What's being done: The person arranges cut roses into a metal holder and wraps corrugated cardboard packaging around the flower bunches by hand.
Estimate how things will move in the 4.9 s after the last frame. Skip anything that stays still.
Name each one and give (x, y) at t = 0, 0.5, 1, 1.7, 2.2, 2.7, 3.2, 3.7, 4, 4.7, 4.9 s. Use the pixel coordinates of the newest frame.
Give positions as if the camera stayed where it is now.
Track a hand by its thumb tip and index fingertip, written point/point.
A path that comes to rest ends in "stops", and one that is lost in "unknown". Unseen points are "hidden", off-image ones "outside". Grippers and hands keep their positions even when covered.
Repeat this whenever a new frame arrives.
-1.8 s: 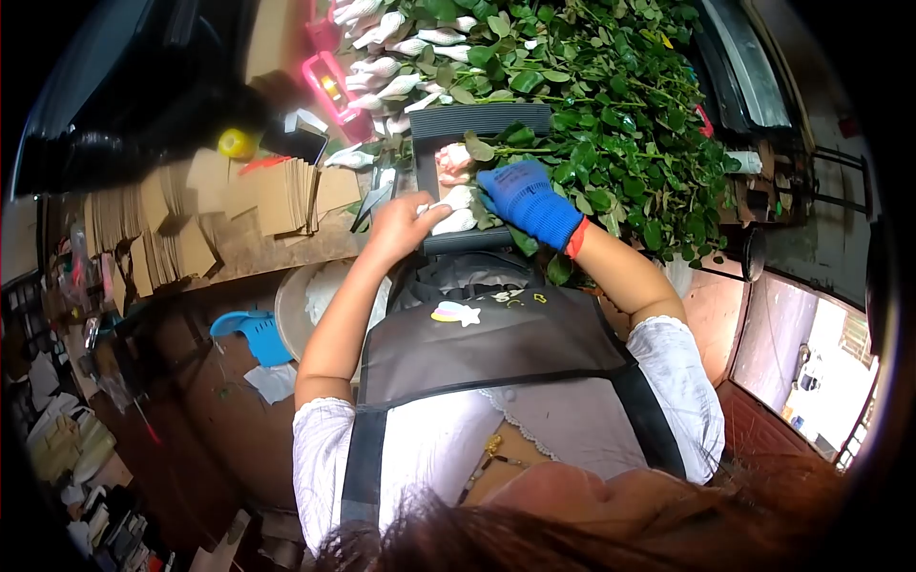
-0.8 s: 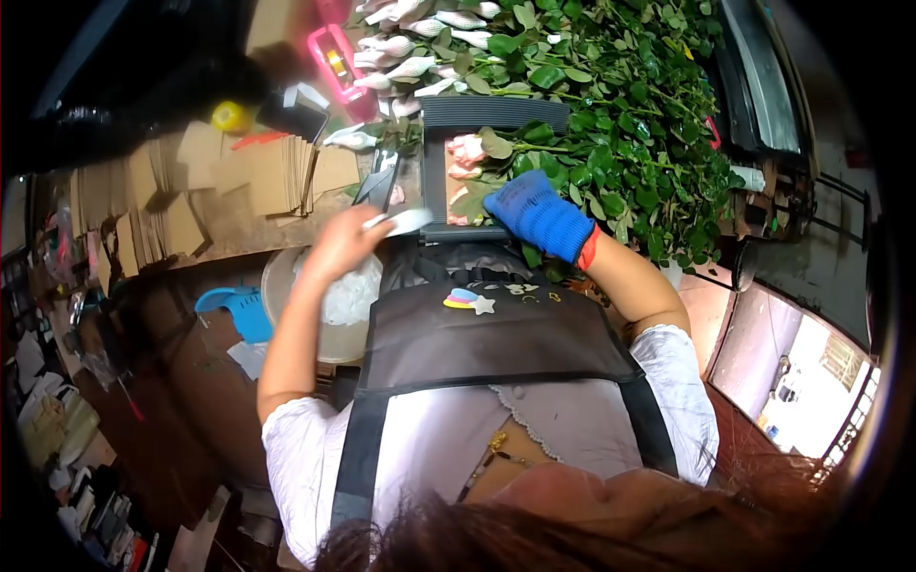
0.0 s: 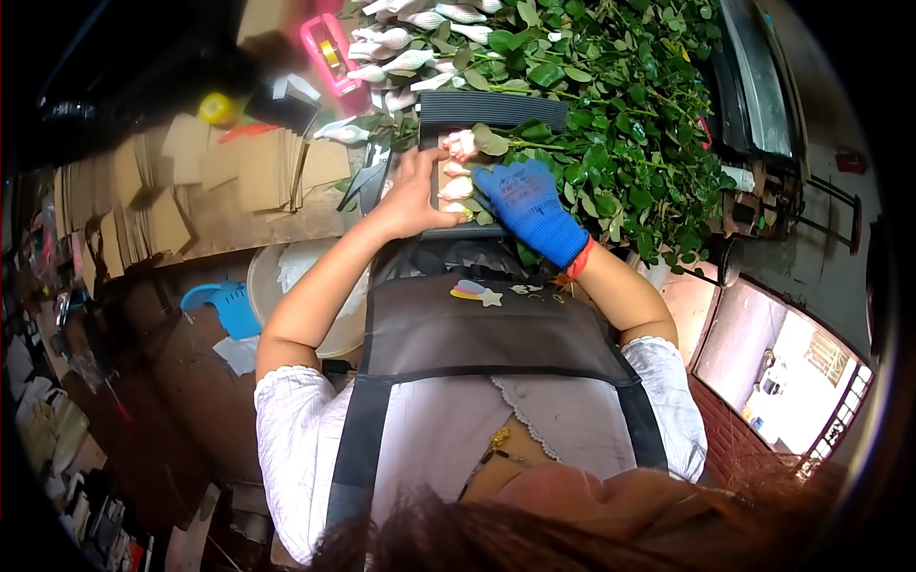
bunch of pink roses: (461, 174) (456, 173) (453, 177) (459, 172) (460, 176) (462, 175) (455, 176) (454, 148) (456, 143) (433, 168) (433, 168)
small brown cardboard divider: (262, 173) (262, 173) (262, 173) (262, 173) (262, 173) (262, 173) (262, 173) (256, 185) (276, 177) (469, 175) (471, 173)
left hand: (460, 218)/(441, 150) (465, 200)/(443, 153) (465, 200)/(443, 154) (460, 178)/(447, 167) (466, 163)/(450, 147) (464, 164)/(450, 151) (455, 164)/(441, 147) (467, 164)/(440, 143) (469, 162)/(446, 142) (410, 166)/(406, 153) (472, 213)/(479, 135)
right hand: (482, 191)/(485, 179) (481, 197)/(486, 185) (473, 181)/(480, 170) (482, 162)/(493, 154) (481, 168)/(487, 162) (483, 148)/(486, 146) (473, 154)/(461, 139) (257, 177)/(243, 172) (277, 162)/(267, 156) (478, 167)/(497, 183) (480, 170)/(500, 179)

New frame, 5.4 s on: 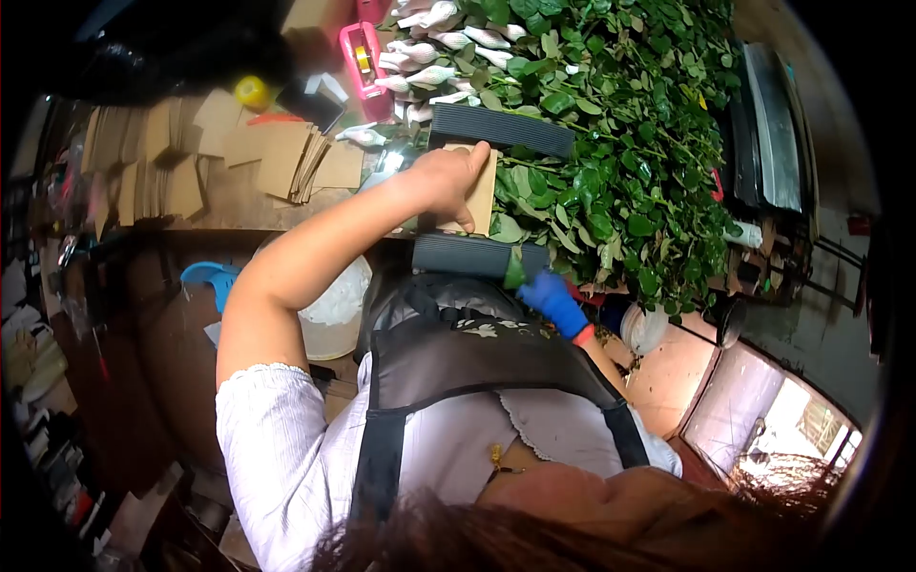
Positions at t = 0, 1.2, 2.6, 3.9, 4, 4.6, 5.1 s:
black corrugated wrapper: (484, 255) (491, 201) (472, 189) (463, 189) (462, 189) (472, 187) (477, 193)
small brown cardboard divider: (477, 189) (467, 159) hidden hidden hidden hidden hidden
black stapler: (386, 169) (386, 169) (383, 183) (387, 204) (394, 197) (394, 149) (395, 157)
left hand: (468, 226)/(478, 158) (472, 227)/(484, 207) (376, 216)/(368, 188) (375, 225)/(376, 213) (380, 219)/(379, 212) (390, 128)/(391, 123) (374, 145)/(383, 130)
right hand: (512, 283)/(519, 272) (505, 129)/(506, 99) (502, 210)/(483, 176) (501, 210)/(479, 174) (502, 210)/(481, 174) (500, 210)/(486, 175) (496, 220)/(483, 185)

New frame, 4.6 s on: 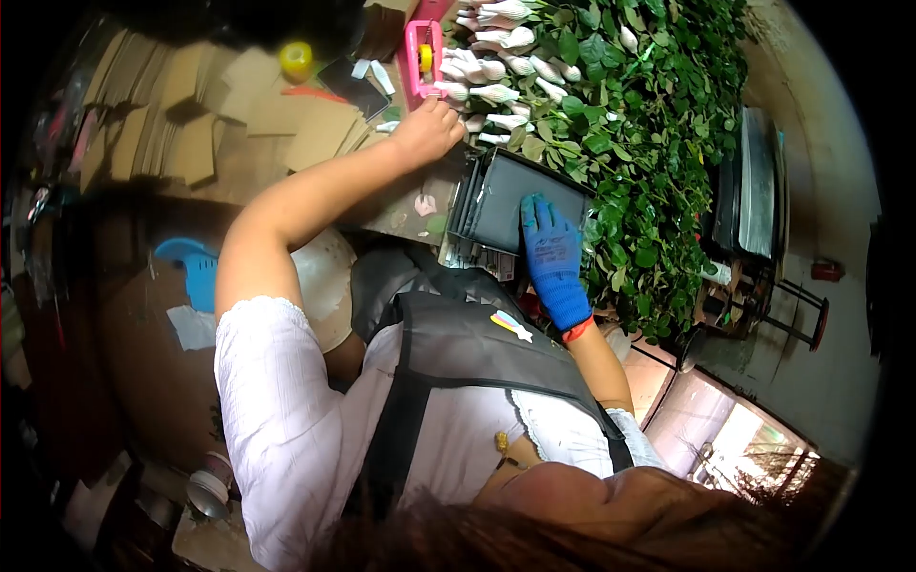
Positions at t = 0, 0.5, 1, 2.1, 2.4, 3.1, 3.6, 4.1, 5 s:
black corrugated wrapper: (518, 206) (530, 213) (579, 226) (543, 218) (543, 217) (549, 217) (535, 211) (538, 211) (548, 216)
black stapler: (447, 154) (448, 163) (564, 255) (581, 258) (582, 256) (468, 207) (422, 195) stops
left hand: (448, 134)/(449, 129) (427, 146)/(440, 134) (545, 278)/(556, 216) (547, 241)/(568, 215) (550, 240)/(570, 218) (490, 244)/(485, 195) (425, 139)/(410, 114) (442, 94)/(432, 115) (535, 193)/(511, 201)
right hand: (537, 231)/(531, 197) (539, 240)/(535, 207) (548, 284)/(581, 233) (579, 295)/(597, 262) (574, 283)/(583, 260) (592, 248)/(589, 226) (580, 256)/(607, 229) (582, 263)/(606, 236) (580, 249)/(597, 217)

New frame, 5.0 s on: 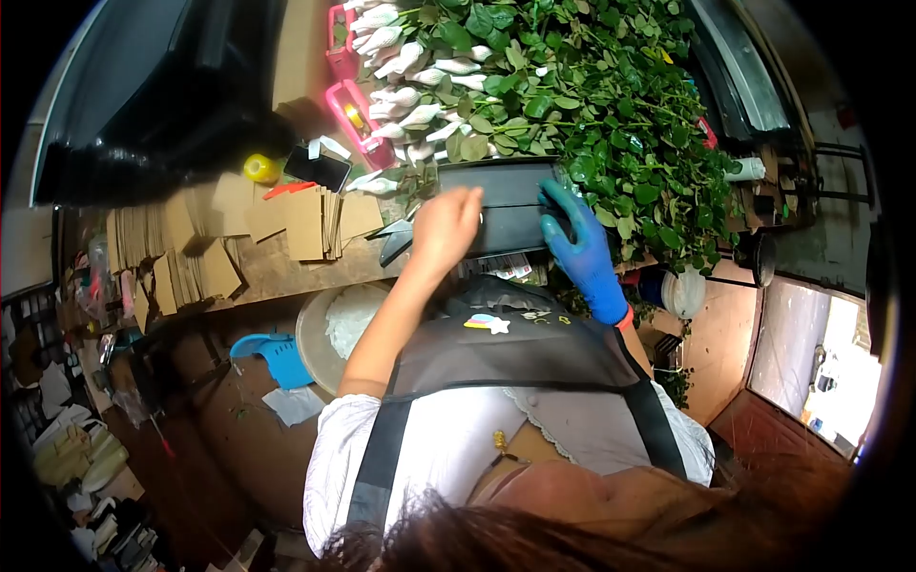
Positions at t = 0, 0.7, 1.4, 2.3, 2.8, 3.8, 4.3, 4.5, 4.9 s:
bunch of pink roses: hidden hidden hidden hidden hidden hidden (615, 235) (618, 317) (641, 484)
black corrugated wrapper: (501, 209) (493, 209) (490, 202) (527, 216) (527, 214) (513, 200) (563, 220) (626, 276) (671, 434)
left hand: (479, 193)/(466, 209) (375, 160)/(354, 153) (398, 217)/(409, 219) (551, 163)/(552, 155) (568, 135)/(570, 115) (378, 224)/(373, 216) (473, 161)/(529, 169) (550, 221)/(618, 213) (692, 459)/(711, 431)
right hand: (547, 225)/(550, 185) (509, 207)/(504, 174) (398, 205)/(394, 209) (611, 252)/(581, 251) (578, 262)/(560, 262) (438, 266)/(439, 243) (622, 304)/(630, 276) (684, 348)/(680, 325) (693, 483)/(687, 453)

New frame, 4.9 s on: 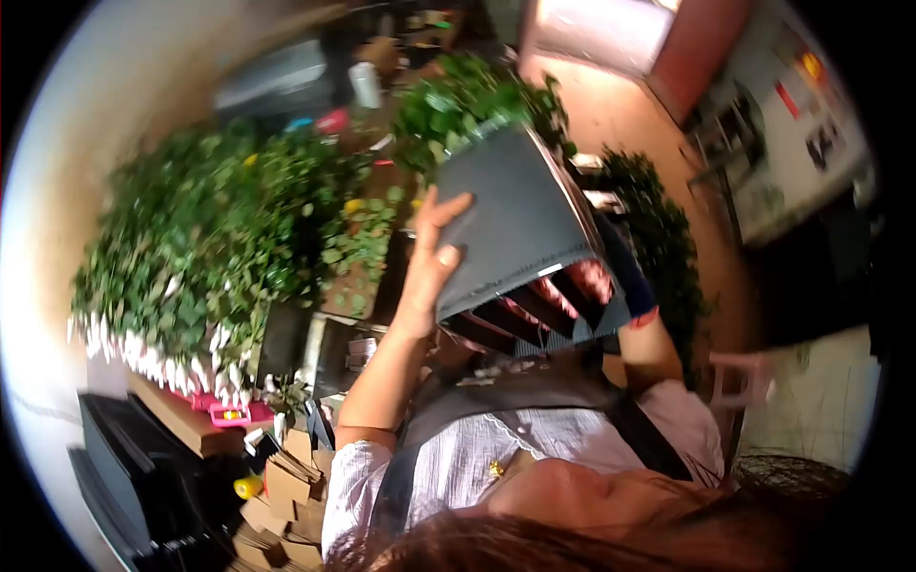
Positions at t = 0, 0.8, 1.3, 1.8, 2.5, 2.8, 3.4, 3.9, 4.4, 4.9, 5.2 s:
bunch of pink roses: (541, 300) (605, 292) (672, 320) (671, 369) hidden hidden hidden hidden hidden hidden hidden
black corrugated wrapper: (518, 236) (604, 293) (634, 335) (649, 361) (631, 331) (631, 331) hidden hidden hidden hidden hidden
long brown corrugated cardboard sheet: hidden hidden hidden hidden hidden (417, 195) (415, 193) (485, 217) (411, 218) (212, 330) (255, 378)
left hand: (445, 250)/(462, 200) (606, 239)/(627, 257) (577, 307)/(574, 307) (501, 375)/(497, 376) (522, 355)/(519, 354) (453, 354)/(451, 352) (426, 355)/(424, 351) (434, 253)/(432, 254) (413, 247)/(405, 245) (298, 357)/(317, 347) (299, 394)/(314, 382)
right hand: (598, 197)/(552, 209) (630, 296)/(620, 284) (640, 359)/(641, 352) (644, 383)/(653, 389) (579, 379)/(578, 376) (509, 312)/(513, 307) (437, 213)/(448, 217) (601, 221)/(609, 211) (422, 205)/(398, 197) (200, 227)/(169, 224) (240, 337)/(237, 334)

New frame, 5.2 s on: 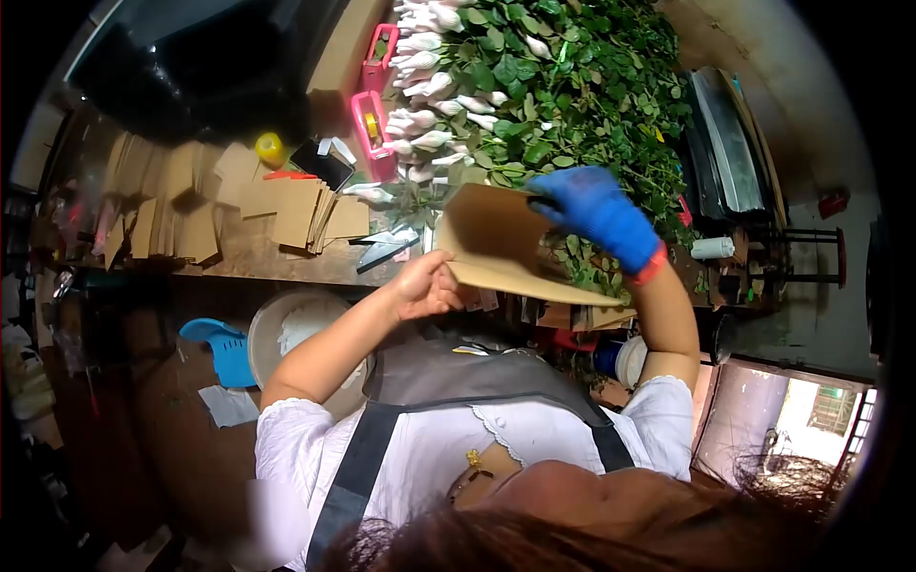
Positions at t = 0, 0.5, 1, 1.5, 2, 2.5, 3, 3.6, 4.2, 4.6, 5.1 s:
long brown corrugated cardboard sheet: (501, 243) (484, 236) (480, 244) (490, 225) (485, 229) (489, 238) (479, 236) stops
small brown cardboard divider: (296, 213) (296, 213) (296, 213) (296, 213) (295, 210) (457, 247) (456, 248) (457, 244) (454, 234) stops
leafy rose with white-sleeved bud: hidden hidden hidden hidden hidden hidden hidden (589, 120) (531, 275) (523, 274) (523, 278)
left hand: (446, 255)/(467, 275) (466, 259)/(471, 223) (463, 265)/(466, 224) (459, 253)/(467, 221) (459, 252)/(458, 220) (452, 255)/(458, 230) (455, 249)/(452, 246) (454, 259)/(458, 248) (452, 266)/(465, 241) (445, 266)/(453, 256) (453, 263)/(464, 217)
right hand: (538, 202)/(537, 194) (498, 189)/(489, 172) (489, 211)/(486, 188) (401, 278)/(386, 257) (333, 204)/(316, 202) (470, 242)/(478, 251) (478, 241)/(486, 237) (644, 146)/(643, 121) (586, 284)/(580, 275) (578, 206)/(573, 194) (565, 268)/(548, 260)

